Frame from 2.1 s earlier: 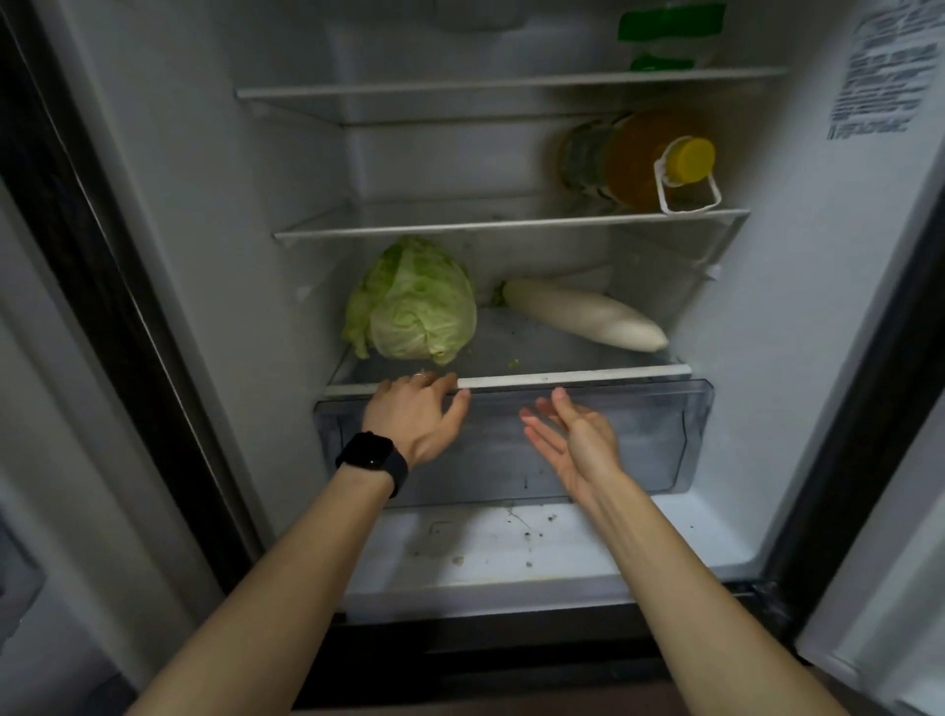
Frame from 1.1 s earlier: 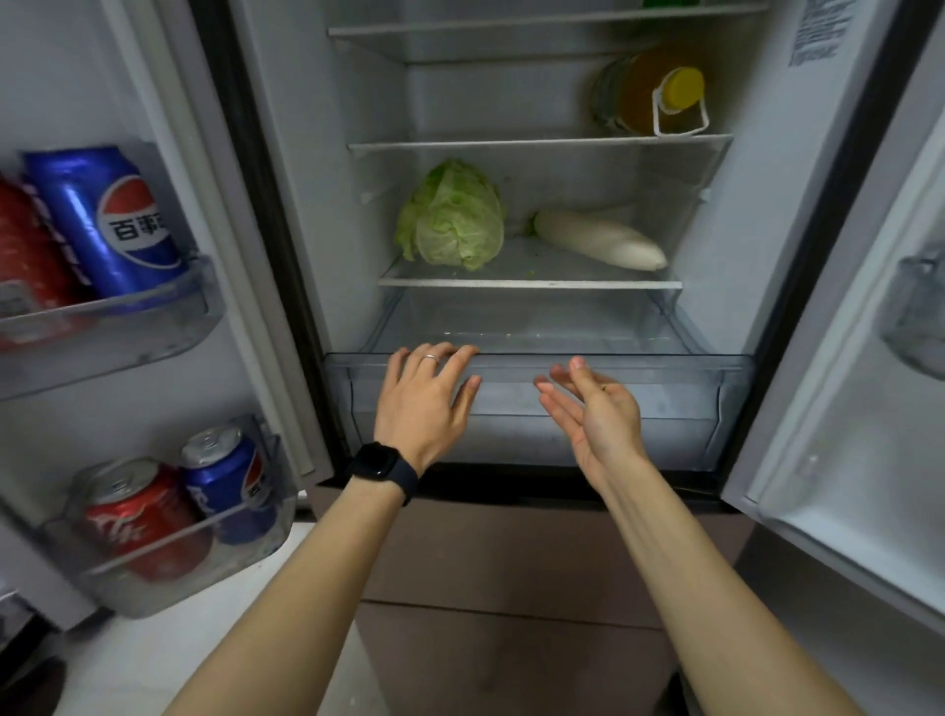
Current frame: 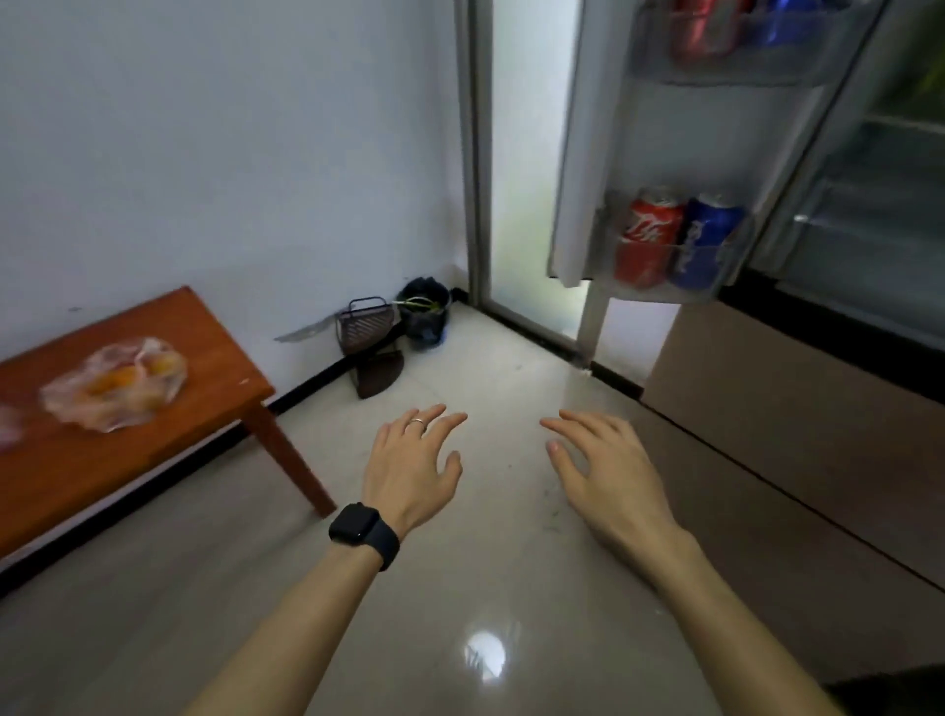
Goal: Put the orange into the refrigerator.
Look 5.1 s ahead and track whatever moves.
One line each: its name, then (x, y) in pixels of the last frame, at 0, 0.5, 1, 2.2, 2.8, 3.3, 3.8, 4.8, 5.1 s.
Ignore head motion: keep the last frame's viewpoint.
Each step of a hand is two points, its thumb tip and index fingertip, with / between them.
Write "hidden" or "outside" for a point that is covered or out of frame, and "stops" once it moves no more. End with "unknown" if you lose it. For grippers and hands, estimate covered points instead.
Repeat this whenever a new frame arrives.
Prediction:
orange: hidden (112, 375) (112, 375) (142, 381) (107, 339) (171, 276) (375, 301) outside outside
orange: hidden (147, 361) (147, 361) (160, 361) (143, 331) (200, 294) (405, 365) outside outside
left hand: (455, 451)/(460, 413) (70, 521)/(73, 478) (29, 416)/(30, 389) (133, 386)/(145, 360) (104, 342)/(114, 326) (175, 290)/(185, 259) (363, 333)/(401, 278) outside outside
right hand: (553, 440)/(543, 420) (167, 490)/(174, 461) (104, 376)/(108, 358) (151, 367)/(158, 349) (124, 337)/(155, 316) (176, 310)/(209, 273) (359, 372)/(416, 329) outside outside

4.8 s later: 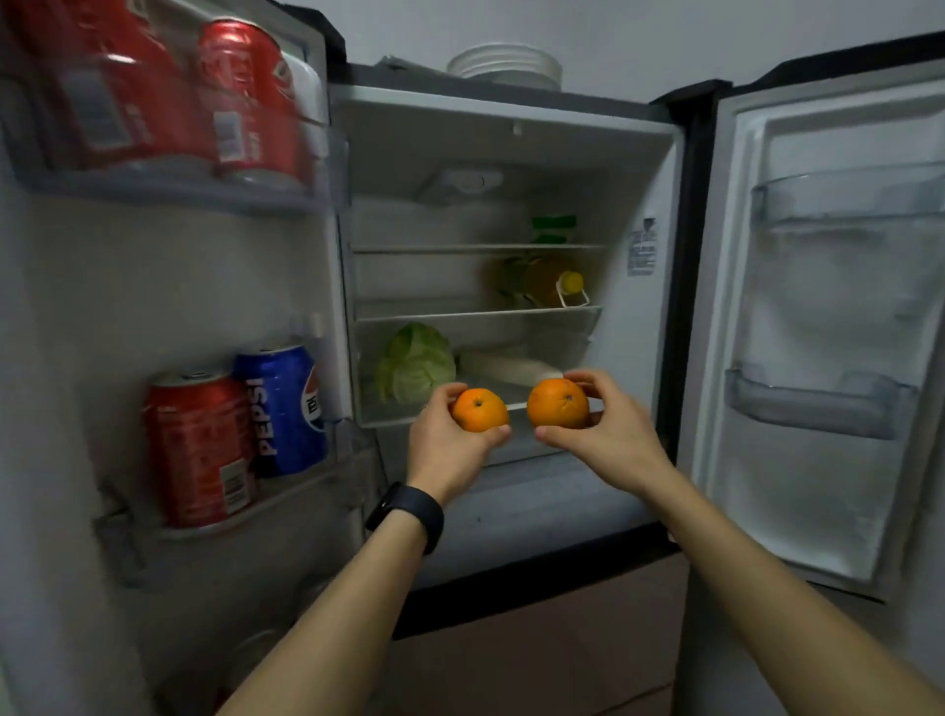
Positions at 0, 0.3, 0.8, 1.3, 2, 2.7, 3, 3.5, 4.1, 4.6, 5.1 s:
orange: (480, 412) (478, 415) (423, 470) (419, 480) (423, 472) (432, 494) (432, 494) hidden hidden hidden hidden
orange: (557, 404) (522, 404) (481, 462) (445, 472) (448, 475) (448, 475) (448, 475) hidden hidden hidden hidden
left hand: (510, 427)/(469, 385) (501, 427)/(464, 405) (437, 480)/(415, 464) (425, 492)/(410, 471) (424, 467)/(414, 460) (463, 677)/(430, 630) outside unknown
right hand: (534, 434)/(560, 376) (509, 426)/(520, 389) (483, 478)/(480, 457) (447, 486)/(441, 454) (471, 451)/(467, 437) (556, 602)/(522, 576) outside unknown

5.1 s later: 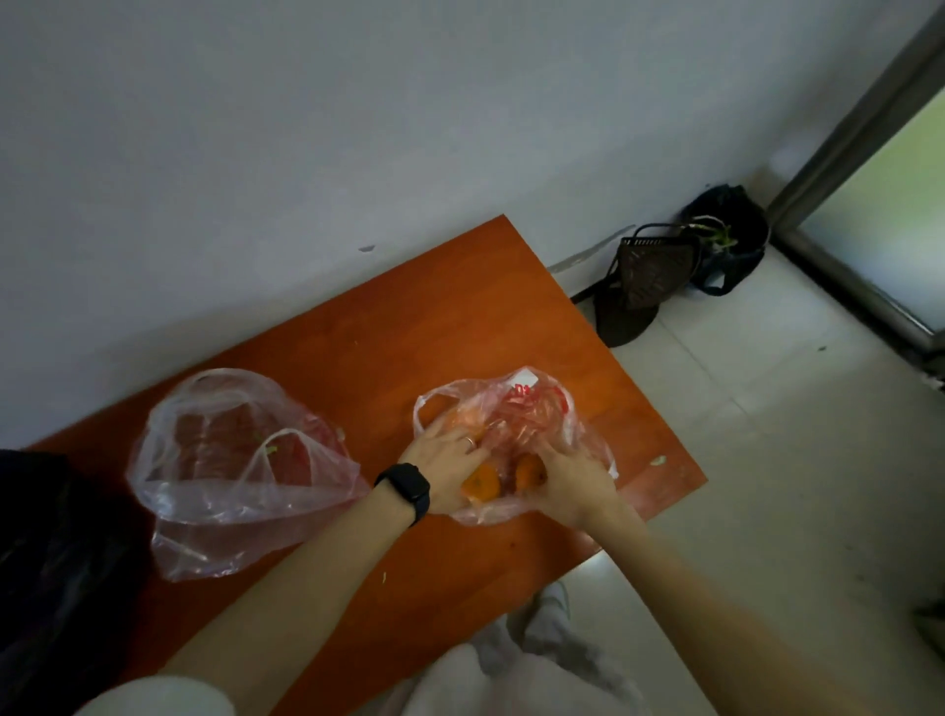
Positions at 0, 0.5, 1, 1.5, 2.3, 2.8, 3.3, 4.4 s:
orange: (481, 481) (479, 489) (475, 496) (483, 492) (917, 626) hidden hidden hidden
orange: (530, 474) (536, 477) (548, 487) (549, 495) outside hidden hidden hidden
small clear plastic bag with red print: (512, 435) (512, 452) (512, 466) (514, 469) (501, 446) stops
left hand: (470, 502)/(479, 453) (475, 514)/(496, 458) (494, 520)/(493, 456) (491, 515)/(495, 461) (930, 697)/outside unknown
right hand: (508, 494)/(520, 444) (510, 494)/(538, 439) (516, 515)/(553, 440) (521, 525)/(556, 451) outside unknown

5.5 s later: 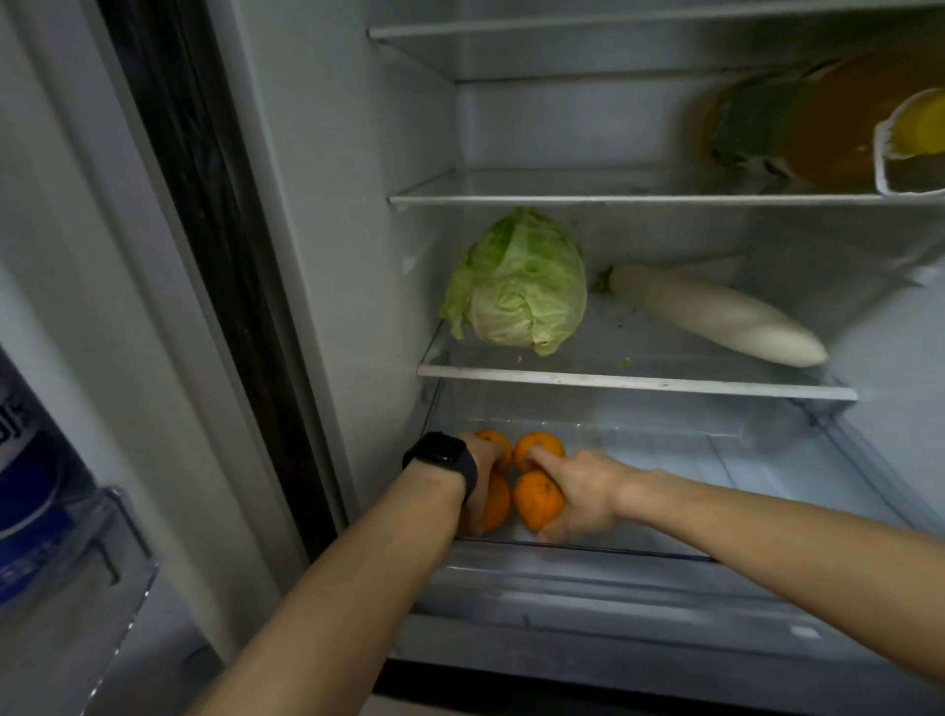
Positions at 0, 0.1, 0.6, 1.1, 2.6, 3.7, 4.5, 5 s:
left hand: (486, 516)/(498, 463) (487, 506)/(497, 460) (552, 448)/(537, 404) outside/(491, 709) unknown
right hand: (537, 541)/(525, 464) (539, 542)/(525, 461) (619, 427)/(610, 414) outside unknown

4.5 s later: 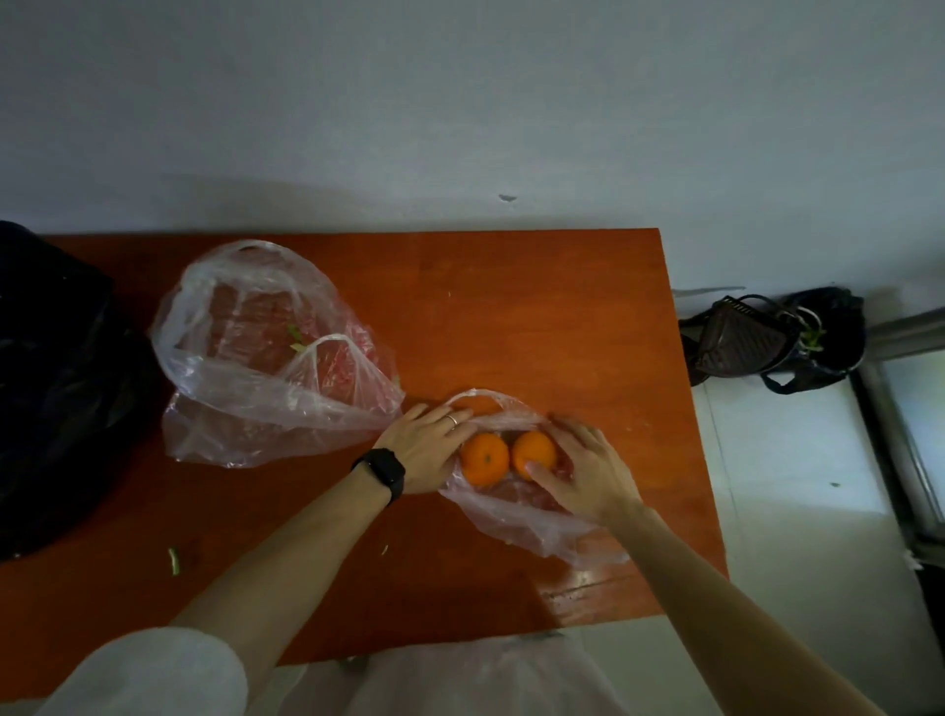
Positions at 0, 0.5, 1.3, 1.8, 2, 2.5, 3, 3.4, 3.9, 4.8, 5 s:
orange: (484, 459) (491, 463) (543, 462) outside hidden hidden hidden hidden hidden hidden hidden
orange: (534, 455) (538, 477) (609, 494) outside hidden hidden hidden hidden hidden hidden hidden
small clear plastic bag with red print: (524, 487) (534, 502) (558, 541) (558, 541) (558, 541) hidden hidden hidden hidden hidden hidden
left hand: (450, 455)/(474, 420) (471, 494)/(494, 447) (545, 498)/(552, 411) outside outside unknown
right hand: (527, 464)/(542, 421) (526, 496)/(550, 442) (581, 514)/(630, 462) outside unknown

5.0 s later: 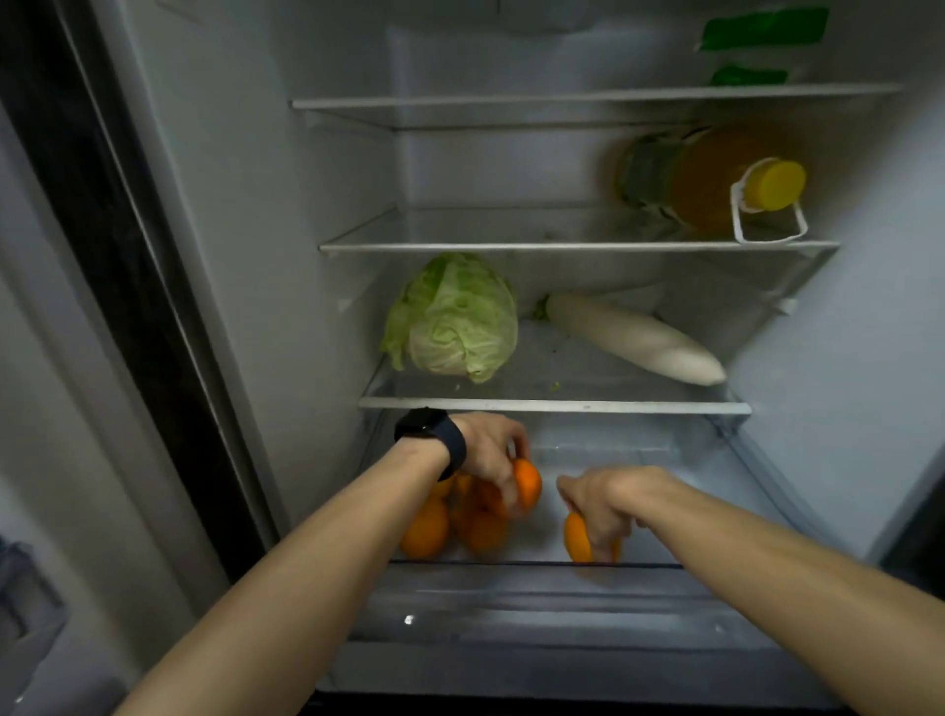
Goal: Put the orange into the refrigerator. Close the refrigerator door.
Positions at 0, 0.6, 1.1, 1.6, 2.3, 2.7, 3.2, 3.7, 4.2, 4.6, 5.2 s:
clear plastic fridge drawer: (591, 576) (591, 576) (591, 576) (591, 576) (591, 576) (591, 576) (591, 576) (565, 558) (552, 490) (546, 459) (546, 470)
orange: (515, 484) (549, 513) (547, 513) (532, 519) (530, 517) (549, 533) (549, 533) (549, 533) hidden hidden hidden
orange: (588, 537) (596, 517) (590, 515) (577, 513) (575, 517) (594, 528) (668, 654) stops
left hand: (519, 507)/(528, 454) (546, 549)/(551, 491) (551, 545)/(549, 487) (545, 542)/(546, 485) (541, 544)/(540, 486) (557, 504)/(547, 462) (544, 434)/(524, 393) (528, 412)/(519, 395) (536, 423)/(523, 424) (522, 444)/(523, 398) (537, 478)/(528, 410)
right hand: (600, 556)/(575, 503) (604, 562)/(576, 473) (594, 553)/(579, 458) (588, 548)/(572, 486) (591, 556)/(583, 485) (574, 515)/(586, 462) (597, 546)/(619, 514) (566, 517)/(599, 503) (563, 469)/(584, 430) (577, 438)/(578, 404) (621, 507)/(608, 461)

